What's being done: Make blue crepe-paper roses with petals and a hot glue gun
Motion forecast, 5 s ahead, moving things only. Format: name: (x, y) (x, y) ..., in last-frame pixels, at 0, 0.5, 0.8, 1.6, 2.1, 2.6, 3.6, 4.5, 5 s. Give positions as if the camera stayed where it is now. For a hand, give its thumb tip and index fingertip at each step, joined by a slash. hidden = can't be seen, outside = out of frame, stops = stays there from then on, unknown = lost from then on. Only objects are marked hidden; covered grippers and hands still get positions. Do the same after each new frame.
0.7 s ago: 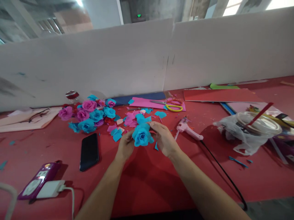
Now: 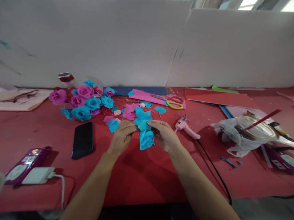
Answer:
blue crepe-paper rose: (147, 139) (147, 137) (147, 136) (146, 135) (136, 131) (133, 116) (146, 114) stops
left hand: (136, 130)/(141, 133) (138, 134)/(138, 139) (137, 133)/(136, 139) (138, 134)/(137, 137) (135, 133)/(133, 132) (135, 127)/(134, 129) (153, 124)/(153, 123) (143, 122)/(143, 122) (145, 130)/(151, 124)
right hand: (148, 122)/(148, 127) (147, 124)/(147, 130) (147, 123)/(148, 129) (147, 123)/(147, 132) (150, 120)/(143, 118) (143, 125)/(142, 122) (151, 119)/(149, 119) (148, 121)/(147, 122) (150, 121)/(148, 121)

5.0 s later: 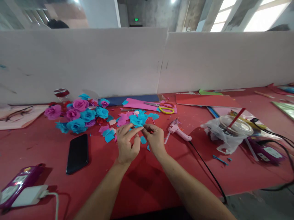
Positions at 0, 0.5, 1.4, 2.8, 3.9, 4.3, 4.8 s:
blue crepe-paper rose: (138, 120) (136, 121) (137, 123) (141, 124) (140, 125) (138, 127) (135, 125)
left hand: (138, 136)/(142, 130) (138, 127)/(138, 128) (136, 128)/(139, 126) (128, 133)/(132, 132) (137, 129)/(133, 117) (127, 124)/(131, 116) (137, 130)/(135, 135)
right hand: (142, 128)/(141, 128) (141, 128)/(139, 129) (140, 131)/(139, 132) (141, 131)/(140, 129) (141, 132)/(140, 132) (142, 133)/(141, 135) (142, 134)/(138, 134)

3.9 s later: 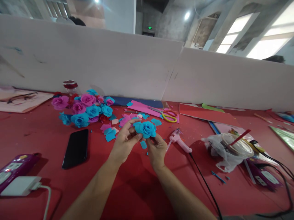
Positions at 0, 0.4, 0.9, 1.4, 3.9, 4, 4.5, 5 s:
blue crepe-paper rose: (147, 129) (144, 131) (141, 128) (145, 134) (136, 127) (137, 127) (139, 128) (142, 130)
yellow and red handled scissors: (164, 114) (164, 114) (164, 114) (164, 114) (164, 159) (160, 160) (160, 158) (162, 157)
left hand: (144, 133)/(141, 121) (135, 126)/(139, 119) (142, 133)/(140, 138) (142, 137)/(139, 143) (134, 131)/(135, 135) (135, 132)/(138, 135) (137, 132)/(140, 134) (138, 132)/(141, 133)
right hand: (146, 136)/(144, 136) (147, 138)/(145, 139) (146, 138)/(143, 138) (154, 129)/(151, 135) (160, 174)/(155, 157) (155, 173)/(153, 156) (154, 161)/(153, 150) (157, 160)/(153, 152)

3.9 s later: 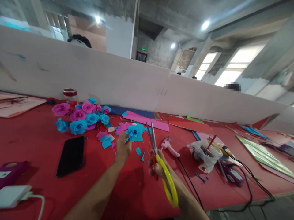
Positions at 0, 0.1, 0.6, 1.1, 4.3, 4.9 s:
blue crepe-paper rose: (135, 133) (136, 133) (138, 134) (139, 136) (137, 135) (127, 131)
yellow and red handled scissors: (158, 159) (156, 159) (155, 158) (157, 157) (175, 160) (149, 119)
left hand: (133, 137)/(134, 140) (134, 137)/(136, 140) (135, 137)/(138, 139) (136, 137)/(139, 138) (137, 138)/(134, 144) (127, 134)/(126, 138)
right hand: (156, 168)/(151, 158) (153, 168)/(150, 157) (152, 159)/(149, 153) (154, 158)/(150, 154) (171, 156)/(167, 160) (151, 121)/(149, 117)

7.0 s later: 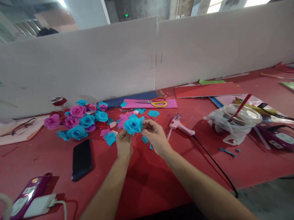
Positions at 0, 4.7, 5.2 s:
blue crepe-paper rose: (133, 125) (105, 119) hidden
left hand: (134, 130)/(134, 132) (113, 124)/(115, 124) unknown
right hand: (141, 129)/(142, 126) (146, 125)/(146, 126) (138, 138)/(133, 135)

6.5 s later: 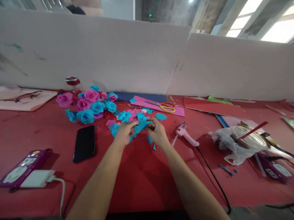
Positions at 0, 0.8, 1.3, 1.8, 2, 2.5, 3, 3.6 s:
blue crepe-paper rose: (124, 117) (120, 117) (140, 119) (144, 124) (139, 128) (136, 132) stops
pink hot glue gun: (185, 134) (185, 134) (185, 134) (183, 132) (186, 134) (161, 156) (161, 154) (165, 151)
blue crepe-paper petal: (142, 125) (145, 128) (147, 136) (147, 141) (146, 143) (141, 151) stops
left hand: (139, 122)/(134, 126) (132, 120)/(132, 118) (148, 134)/(147, 131) (147, 138)/(144, 134) (145, 141)/(142, 138) (142, 148)/(138, 147) stops
right hand: (146, 128)/(146, 122) (153, 126)/(147, 124) (148, 130)/(143, 132) (188, 141)/(187, 133) (186, 141)/(185, 133) (160, 163)/(162, 172) (159, 160)/(166, 172) (163, 155)/(166, 164)

